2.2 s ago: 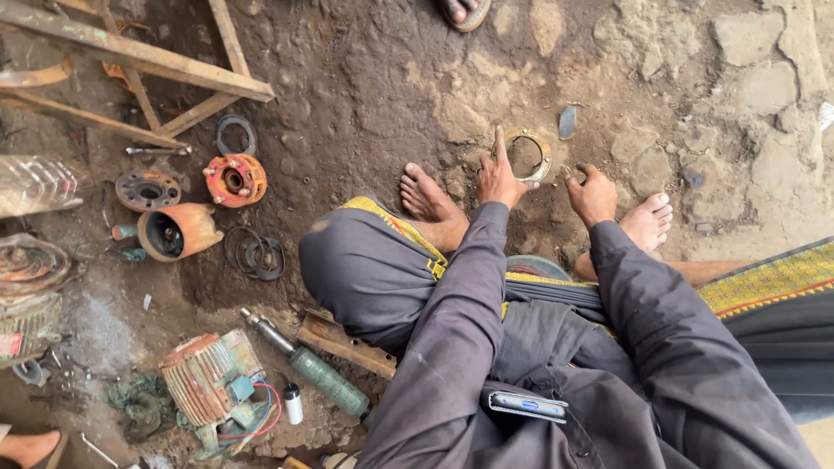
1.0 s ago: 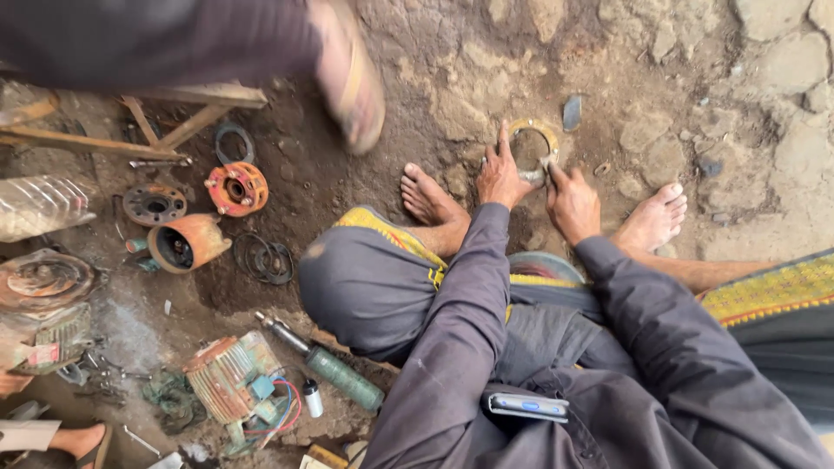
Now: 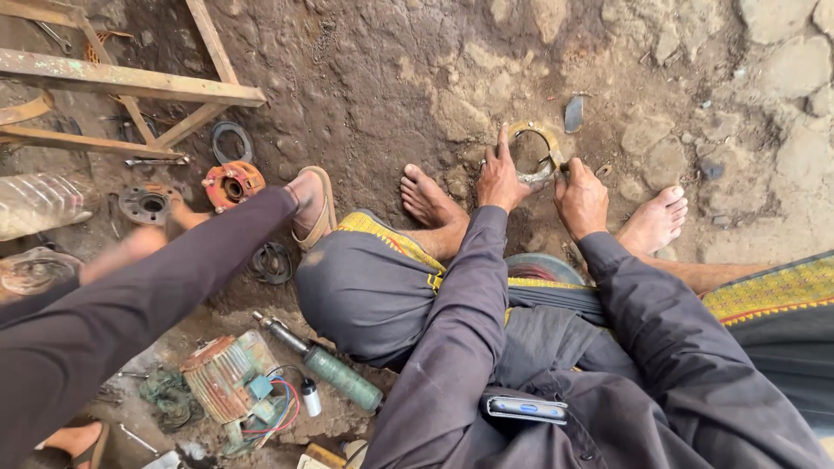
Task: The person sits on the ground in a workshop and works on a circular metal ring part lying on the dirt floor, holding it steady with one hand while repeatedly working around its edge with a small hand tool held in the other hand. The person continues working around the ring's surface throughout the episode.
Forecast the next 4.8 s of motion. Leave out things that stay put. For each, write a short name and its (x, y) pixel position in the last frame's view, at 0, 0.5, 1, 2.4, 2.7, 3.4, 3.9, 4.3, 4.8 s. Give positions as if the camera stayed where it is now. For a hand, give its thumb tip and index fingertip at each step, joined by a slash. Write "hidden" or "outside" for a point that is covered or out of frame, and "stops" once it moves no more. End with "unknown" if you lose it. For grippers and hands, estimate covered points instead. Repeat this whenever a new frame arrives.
small metal scraper tool: (559, 163) (556, 167) (556, 165) (563, 171) (559, 168) (548, 177) (555, 172) stops
right hand: (558, 172)/(566, 170) (556, 178)/(563, 174) (556, 176)/(562, 169) (558, 177)/(565, 171) (558, 178)/(560, 165) (551, 190)/(555, 170) stops

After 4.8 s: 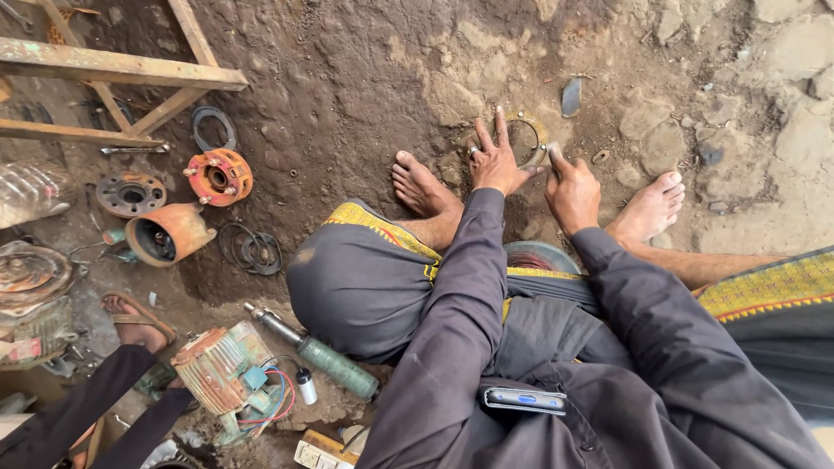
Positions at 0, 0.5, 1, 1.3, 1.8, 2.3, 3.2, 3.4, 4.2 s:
right hand: (554, 171)/(553, 149) (553, 167)/(549, 148) (577, 150)/(560, 141) (569, 148)/(546, 139) (564, 145)/(550, 137) (565, 146)/(551, 135) (549, 167)/(552, 158) stops

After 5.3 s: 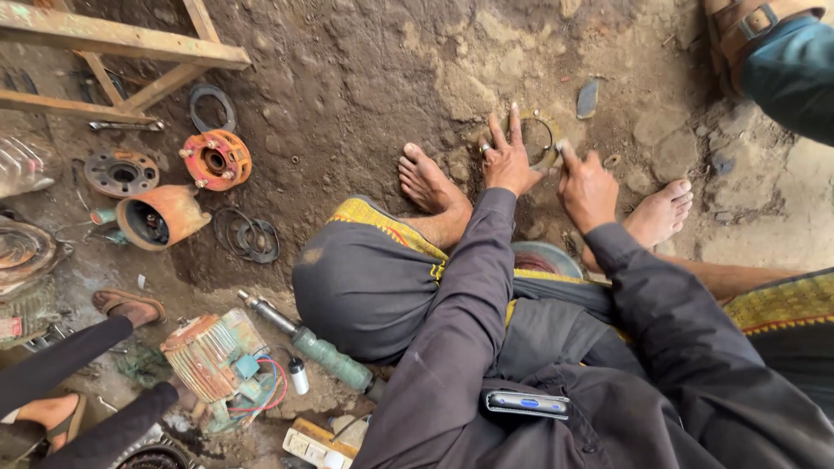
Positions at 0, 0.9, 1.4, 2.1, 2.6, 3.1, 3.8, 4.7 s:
small metal scraper tool: (563, 150) (570, 146) (572, 147) (577, 142) (576, 140) (575, 132) (572, 130) (574, 120)
left hand: (559, 169)/(510, 89) (574, 158)/(516, 86) (567, 171)/(519, 90) (571, 171)/(518, 87) (566, 172)/(520, 87) (569, 169)/(521, 85) (555, 161)/(522, 80) (570, 166)/(523, 75)
right hand: (562, 160)/(562, 141) (571, 158)/(569, 136) (574, 157)/(569, 135) (576, 151)/(572, 127) (577, 151)/(574, 126) (578, 149)/(569, 125) (572, 140)/(568, 126) (564, 150)/(553, 131)

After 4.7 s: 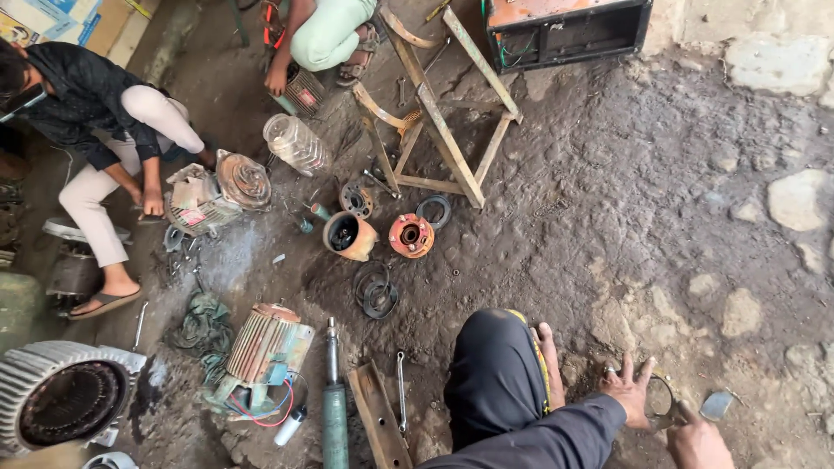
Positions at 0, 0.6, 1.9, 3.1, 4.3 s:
brass-colored metal ring: (654, 399) (653, 395) (650, 394) (641, 384) (637, 388)
small metal scraper tool: (680, 409) (678, 411) hidden hidden (656, 425)
left hand: (664, 440)/(657, 344) (663, 433)/(656, 340) (660, 364)/(654, 331) (660, 359)/(672, 307) (627, 393)/(651, 340)
right hand: (659, 427)/(655, 405) (662, 421)/(667, 389) (630, 394)/(635, 370) (613, 388)/(618, 365) (646, 445)/(651, 420)

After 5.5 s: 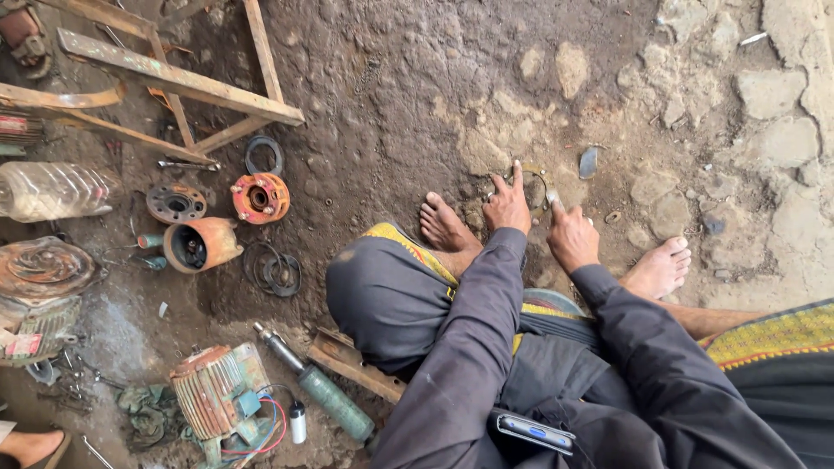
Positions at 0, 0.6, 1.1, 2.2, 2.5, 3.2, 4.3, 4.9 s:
left hand: (517, 198)/(514, 149) (528, 209)/(514, 149) (520, 203)/(513, 149) (534, 220)/(505, 143) (534, 221)/(506, 144) (533, 215)/(507, 142) (515, 198)/(513, 148) (520, 205)/(513, 149)
right hand: (555, 217)/(552, 198) (558, 213)/(555, 192) (555, 213)/(555, 193) (545, 207)/(547, 177) (546, 203)/(547, 177) (544, 211)/(545, 185) (553, 208)/(552, 178) (554, 209)/(553, 178)

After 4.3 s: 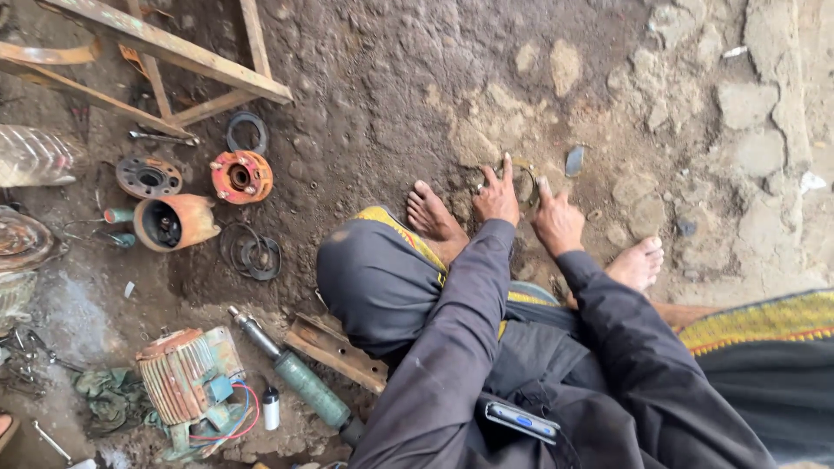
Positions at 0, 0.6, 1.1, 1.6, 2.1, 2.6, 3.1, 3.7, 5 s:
left hand: (504, 191)/(505, 141) (509, 198)/(505, 142) (502, 182)/(503, 133) (503, 188)/(502, 135) (517, 205)/(501, 134) (502, 185)/(505, 136) (509, 199)/(504, 145) stops
right hand: (540, 203)/(541, 173) (541, 203)/(542, 173) (537, 202)/(537, 169) (537, 199)/(537, 171) (537, 202)/(536, 170) (540, 207)/(540, 176) (543, 206)/(543, 173) (541, 198)/(539, 168) (545, 214)/(547, 190)

